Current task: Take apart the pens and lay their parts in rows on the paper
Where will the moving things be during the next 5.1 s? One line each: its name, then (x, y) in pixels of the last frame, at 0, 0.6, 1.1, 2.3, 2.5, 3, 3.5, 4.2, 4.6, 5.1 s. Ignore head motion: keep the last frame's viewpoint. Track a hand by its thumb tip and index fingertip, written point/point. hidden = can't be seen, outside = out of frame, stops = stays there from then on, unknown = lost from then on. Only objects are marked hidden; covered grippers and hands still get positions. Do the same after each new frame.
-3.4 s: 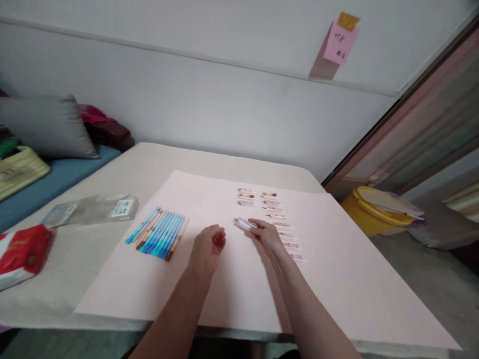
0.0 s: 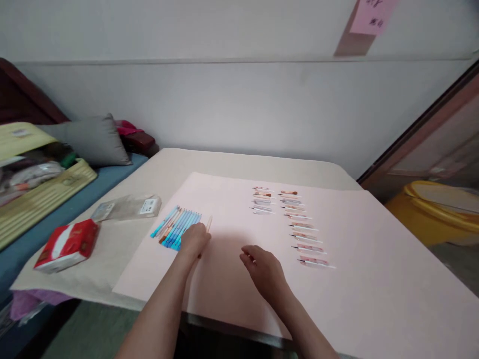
cream and brown pen: (205, 235) (240, 229) (238, 228) (241, 231) (241, 231) (237, 233) (240, 232) (240, 232) (237, 234) (240, 230)
left hand: (209, 237)/(205, 235) (233, 219)/(237, 216) (236, 223)/(238, 218) (236, 221)/(239, 221) (238, 225)/(239, 221) (238, 223)/(233, 228) (236, 223)/(239, 221) (237, 225)/(236, 223) (237, 223)/(235, 224) (238, 224)/(242, 225)
right hand: (245, 254)/(240, 251) (248, 239)/(244, 249) (246, 239)/(244, 249) (246, 242)/(245, 253) (245, 243)/(244, 252) (242, 244)/(241, 255) (245, 243)/(243, 253) (244, 243)/(242, 253) (242, 245)/(241, 255) (245, 242)/(245, 252)

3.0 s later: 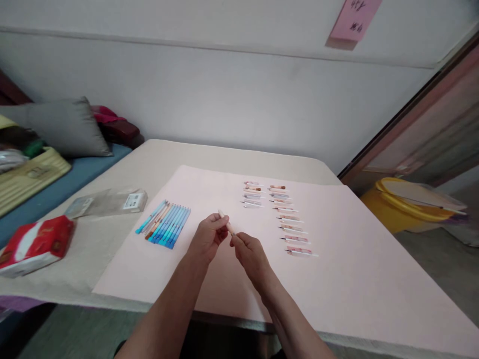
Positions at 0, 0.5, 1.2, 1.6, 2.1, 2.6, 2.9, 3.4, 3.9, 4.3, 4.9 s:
cream and brown pen: (228, 226) (231, 225) (231, 225) (228, 227) (231, 223) (215, 216) (214, 216) (208, 214) (207, 213) (226, 221) (234, 229)
thin ink refill: hidden hidden hidden hidden hidden (226, 230) (226, 229) (228, 226) (236, 225) (238, 221) (234, 225)
left hand: (229, 216)/(224, 221) (227, 216)/(230, 214) (228, 218)/(227, 216) (228, 216)/(226, 218) (229, 217)/(233, 218) (215, 212)/(214, 212) (213, 211)/(211, 213) (208, 211)/(206, 213) (209, 212)/(207, 214) (229, 219)/(230, 221) (236, 224)/(236, 226)
right hand: (233, 237)/(232, 247) (235, 235)/(234, 245) (234, 236)/(233, 245) (233, 237)/(232, 247) (236, 235)/(236, 244) (233, 237)/(232, 247) (232, 237)/(231, 248) (244, 228)/(240, 239) (251, 233)/(254, 237) (252, 230)/(254, 233) (245, 232)/(247, 239)

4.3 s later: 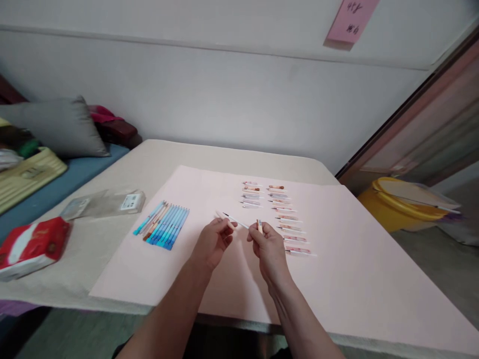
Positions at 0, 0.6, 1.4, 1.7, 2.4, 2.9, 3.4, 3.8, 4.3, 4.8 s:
cream and brown pen: (225, 221) (233, 229) (244, 239) (244, 238) (239, 234) (234, 229) (236, 228) (242, 226) (250, 213) (251, 214)
thin ink refill: (237, 221) (233, 225) (242, 236) (241, 235) (234, 233) (230, 228) (232, 227) (239, 224) (249, 213) (250, 213)
left hand: (228, 219)/(229, 222) (235, 224)/(235, 226) (249, 236)/(248, 238) (249, 234)/(247, 237) (239, 227)/(240, 230) (235, 223)/(236, 225) (240, 225)/(238, 227) (237, 224)/(234, 226) (216, 215)/(213, 216) (218, 215)/(216, 216)
right hand: (251, 231)/(253, 234) (244, 233)/(246, 239) (245, 232)/(241, 232) (246, 233)/(242, 234) (250, 225)/(242, 229) (246, 229)/(245, 225) (242, 230)/(243, 225) (247, 227)/(249, 222) (253, 214)/(254, 210) (257, 213)/(253, 211)

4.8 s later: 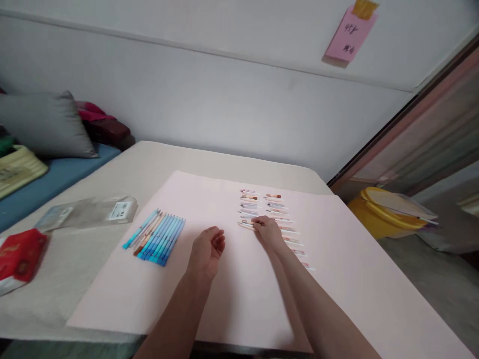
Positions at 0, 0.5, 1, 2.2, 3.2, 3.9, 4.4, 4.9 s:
left hand: (219, 229)/(216, 229) (217, 227)/(215, 226) (225, 215)/(228, 215) (237, 217)/(238, 219) (237, 214)/(239, 217) (237, 215)/(241, 212) (246, 228)/(246, 222) (245, 225)/(243, 224)
right hand: (256, 224)/(252, 222) (258, 222)/(252, 221) (257, 223)/(252, 222) (259, 224)/(252, 221) (258, 224)/(252, 221) (261, 225)/(255, 220) (266, 223)/(262, 218) (267, 222)/(263, 218)

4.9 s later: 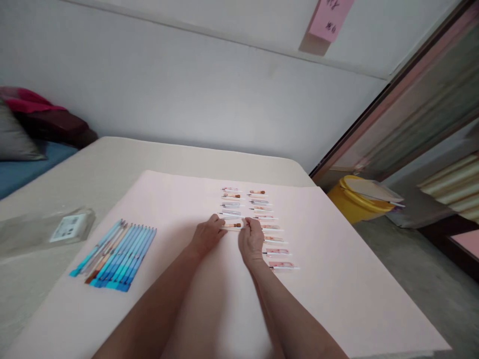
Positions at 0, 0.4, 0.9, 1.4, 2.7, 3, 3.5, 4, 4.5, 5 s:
left hand: (225, 229)/(223, 228) (225, 229)/(223, 227) (224, 228)/(224, 225) (220, 230)/(223, 225) (231, 230)/(224, 221) (231, 230)/(224, 221) (222, 220)/(220, 217) (205, 232)/(208, 236) (232, 298)/(232, 293) (216, 290)/(215, 282)
right hand: (248, 224)/(244, 219) (247, 223)/(243, 219) (247, 224)/(243, 219) (247, 224)/(242, 219) (239, 222)/(236, 219) (239, 222)/(236, 220) (240, 223)/(237, 221) (241, 222)/(237, 224) (239, 223)/(237, 222) (230, 234)/(231, 225)

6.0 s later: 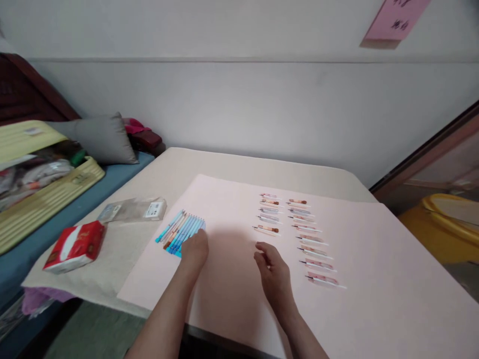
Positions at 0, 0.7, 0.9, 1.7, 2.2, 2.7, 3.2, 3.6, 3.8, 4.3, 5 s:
light blue pen: (201, 230) (241, 234) (244, 243) (245, 242) (252, 253) (247, 248) (246, 248) (246, 248) (248, 248) (242, 247) (244, 245)
left hand: (199, 241)/(202, 239) (247, 242)/(243, 242) (239, 233)/(242, 230) (246, 237)/(246, 237) (247, 237)/(254, 236) (245, 237)/(247, 237) (247, 238)/(244, 240) (247, 240)/(243, 241) (247, 241)/(246, 235) (240, 234)/(235, 238) (243, 236)/(242, 239)
right hand: (257, 253)/(256, 245) (248, 256)/(244, 255) (251, 257)/(247, 261) (252, 258)/(251, 267) (257, 255)/(253, 267) (251, 259)/(250, 270) (253, 258)/(255, 274) (254, 259)/(257, 274) (255, 259)/(257, 273) (253, 260)/(257, 276) (261, 257)/(256, 253)

